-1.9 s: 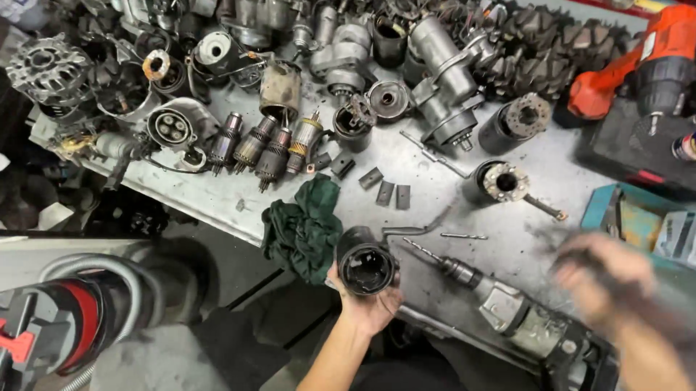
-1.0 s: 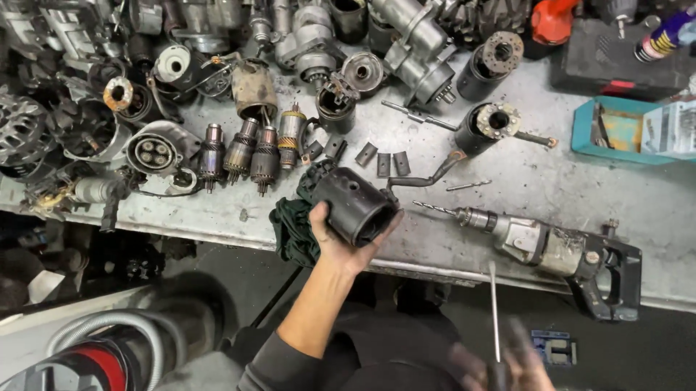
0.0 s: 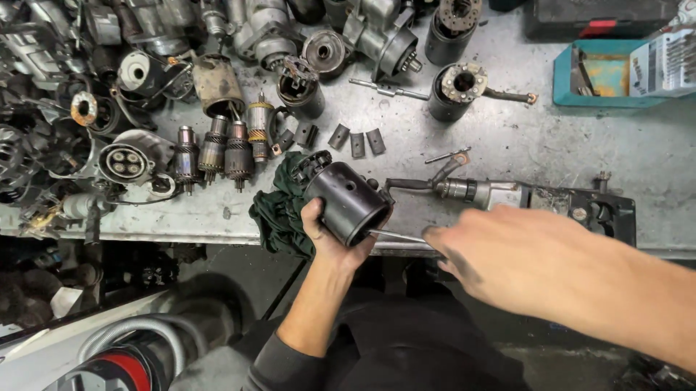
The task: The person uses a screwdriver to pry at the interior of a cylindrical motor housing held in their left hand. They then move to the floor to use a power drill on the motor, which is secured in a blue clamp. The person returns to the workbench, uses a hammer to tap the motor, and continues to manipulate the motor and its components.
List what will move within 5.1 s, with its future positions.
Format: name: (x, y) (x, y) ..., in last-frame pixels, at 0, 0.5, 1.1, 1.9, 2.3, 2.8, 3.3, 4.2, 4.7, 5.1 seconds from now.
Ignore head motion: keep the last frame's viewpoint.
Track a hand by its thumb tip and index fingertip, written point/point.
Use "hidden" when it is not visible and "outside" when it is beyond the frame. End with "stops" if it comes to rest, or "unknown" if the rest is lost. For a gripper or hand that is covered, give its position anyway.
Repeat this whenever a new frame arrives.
black cylindrical motor housing with cable: (346, 203) (323, 195) (349, 201) (342, 201) (334, 195) (361, 207) (368, 205) (352, 224) (355, 225) (358, 220)
long black-handled screwdriver: (419, 240) (393, 252) (385, 226) (371, 233) (455, 267) (501, 287) (438, 238) (465, 246) (442, 267) (404, 239)
left hand: (316, 200)/(347, 176) (291, 193)/(326, 175) (328, 194)/(351, 185) (303, 187)/(343, 176) (300, 187)/(336, 177) (377, 228)/(352, 183) (380, 230)/(360, 183) (357, 246)/(358, 204) (368, 252)/(361, 209) (370, 247)/(364, 205)
right hand: (447, 264)/(440, 251) (426, 287)/(417, 259) (427, 251)/(434, 250) (384, 263)/(380, 236) (483, 307)/(476, 254) (550, 326)/(522, 280) (494, 286)/(460, 240) (503, 273)/(489, 231) (481, 296)/(463, 255) (420, 267)/(430, 244)

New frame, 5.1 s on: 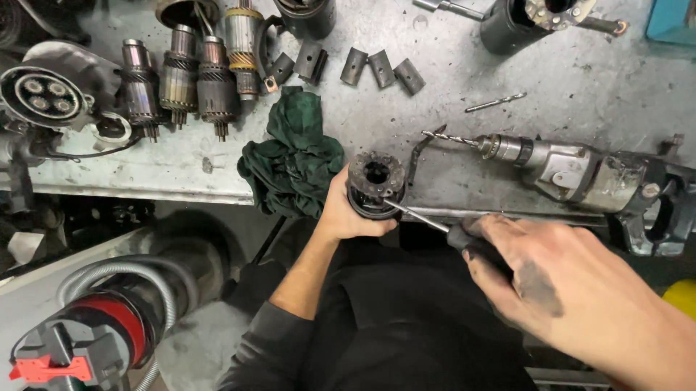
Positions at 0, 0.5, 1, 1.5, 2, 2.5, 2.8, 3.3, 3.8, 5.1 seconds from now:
black cylindrical motor housing with cable: (375, 187) (364, 172) (362, 172) (351, 179) (341, 175) (368, 185) (367, 180) (361, 178) (365, 178) (369, 178)
long black-handled screwdriver: (447, 229) (416, 193) (389, 158) (403, 183) (415, 205) (426, 224) (437, 225) (432, 222) (431, 219) (409, 191)
left hand: (390, 222)/(383, 168) (378, 207)/(373, 161) (377, 206)/(369, 158) (380, 202)/(364, 149) (381, 205)/(365, 158) (387, 215)/(376, 160) (387, 210)/(375, 160) (380, 210)/(368, 156) (383, 211)/(375, 162) (387, 210)/(382, 171)
right hand: (471, 271)/(478, 237) (435, 212)/(447, 195) (413, 160)/(429, 139) (388, 155)/(398, 131) (417, 208)/(414, 190) (461, 268)/(447, 223) (478, 275)/(458, 211) (469, 263)/(457, 224) (458, 262)/(447, 210) (436, 210)/(461, 223)

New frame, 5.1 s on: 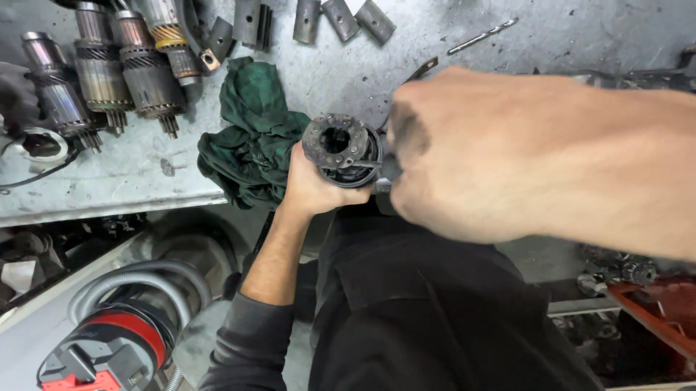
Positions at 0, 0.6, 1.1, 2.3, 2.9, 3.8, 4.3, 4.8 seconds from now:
black cylindrical motor housing with cable: (345, 151) (354, 151) (338, 145) (345, 158) (362, 149) (362, 148) (362, 148) (360, 142)
long black-handled screwdriver: (384, 166) (388, 185) (417, 184) (413, 204) (434, 199) (440, 201) (443, 199) (425, 198)
left hand: (371, 183)/(358, 139) (379, 183)/(355, 117) (362, 184)/(341, 115) (375, 190)/(344, 124) (385, 180)/(352, 116) (390, 182)/(373, 133) (389, 182)/(368, 130) (389, 175)/(369, 134)
right hand: (420, 185)/(452, 195) (452, 236)/(463, 221) (468, 226)/(451, 204) (462, 263)/(439, 219) (468, 238)/(468, 209) (476, 236)/(479, 183) (474, 227)/(460, 183) (440, 227)/(480, 254)

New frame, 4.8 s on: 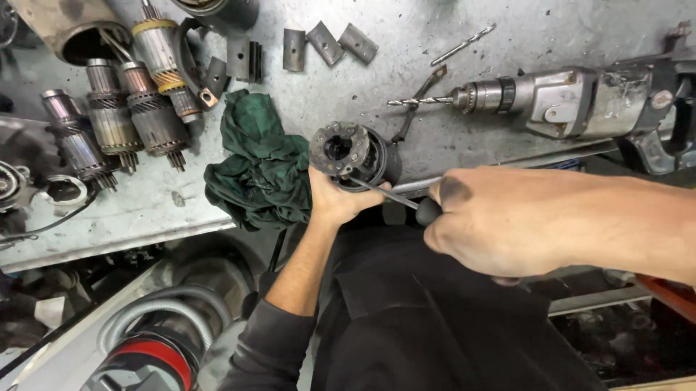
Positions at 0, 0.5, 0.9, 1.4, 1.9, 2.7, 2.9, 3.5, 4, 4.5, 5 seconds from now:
black cylindrical motor housing with cable: (356, 156) (360, 160) (373, 152) (365, 167) (331, 172) (359, 181) (356, 177) (323, 145) (336, 163) (315, 163) (319, 171)
long black-handled screwdriver: (415, 206) (426, 224) (407, 249) (525, 232) (496, 258) (421, 226) (417, 235) (433, 232) (438, 212) (406, 232) (409, 239)
left hand: (387, 186)/(364, 148) (392, 189)/(365, 152) (409, 176)/(379, 138) (360, 168)/(356, 140) (283, 169)/(341, 145) (341, 171)/(360, 157) (339, 166)/(352, 153) (274, 139)/(318, 118) (292, 153)/(328, 136) (272, 159)/(312, 139) (277, 170)/(307, 147)
right hand: (432, 234)/(473, 257) (447, 258)/(468, 250) (430, 283)/(440, 260) (590, 286)/(552, 243) (551, 316)/(511, 253) (443, 252)/(461, 257) (441, 269)/(439, 253) (461, 285)/(443, 228) (457, 231)/(444, 187) (465, 281)/(428, 229) (441, 284)/(433, 253)

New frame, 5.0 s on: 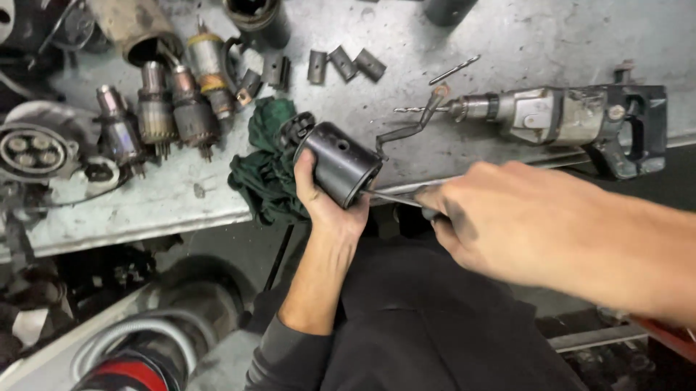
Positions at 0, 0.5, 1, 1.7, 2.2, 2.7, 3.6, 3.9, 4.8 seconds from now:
black cylindrical motor housing with cable: (338, 163) (334, 166) (310, 149) (313, 164) (326, 166) (337, 172) (353, 172) (340, 163) (293, 146)
long black-handled screwdriver: (420, 204) (407, 216) (418, 208) (475, 229) (454, 215) (425, 211) (425, 221) (422, 216) (429, 199)
left hand: (304, 156)/(328, 144) (302, 156)/(322, 146) (261, 142)/(301, 125) (263, 158)/(310, 137) (283, 160)/(322, 144) (303, 164)/(332, 147) (323, 160)/(344, 150) (309, 153)/(331, 140) (242, 141)/(292, 123)
right hand: (449, 236)/(440, 221) (458, 251)/(432, 217) (455, 250)/(433, 209) (525, 263)/(498, 212) (497, 243)/(470, 194) (467, 245)/(441, 210) (505, 272)/(448, 224) (502, 260)/(448, 215) (525, 250)/(465, 208)

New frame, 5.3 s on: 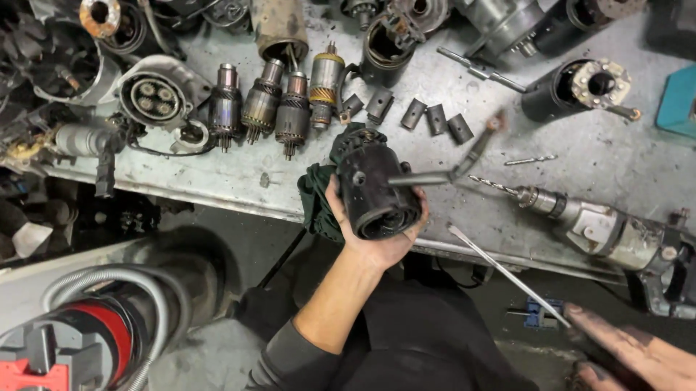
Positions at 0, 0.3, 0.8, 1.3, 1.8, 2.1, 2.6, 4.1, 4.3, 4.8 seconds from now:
black cylindrical motor housing with cable: (376, 190) (387, 192) (412, 192) (445, 197) (452, 199) (441, 181) (439, 174) (439, 188) (438, 188) (433, 179)
long black-handled screwdriver: (555, 314) (542, 324) (534, 310) (527, 276) (540, 253) (549, 243) (532, 225) (496, 244) stops
left hand: (329, 178)/(400, 169) (337, 179)/(406, 168) (376, 174)/(415, 171) (420, 175)/(451, 180) (428, 176)/(452, 181) (411, 160)/(446, 165) (407, 153)/(449, 160) (414, 175)/(437, 176) (415, 173)/(438, 176) (406, 160)/(437, 165)
right hand: (629, 359)/(615, 311) (613, 369)/(603, 322) (566, 373)/(565, 319) (563, 336)/(559, 286) (578, 306)/(567, 266) (605, 307)/(585, 250) (583, 272)/(576, 244) (528, 291)/(507, 255) (551, 304)/(515, 258) (564, 301)/(522, 256)

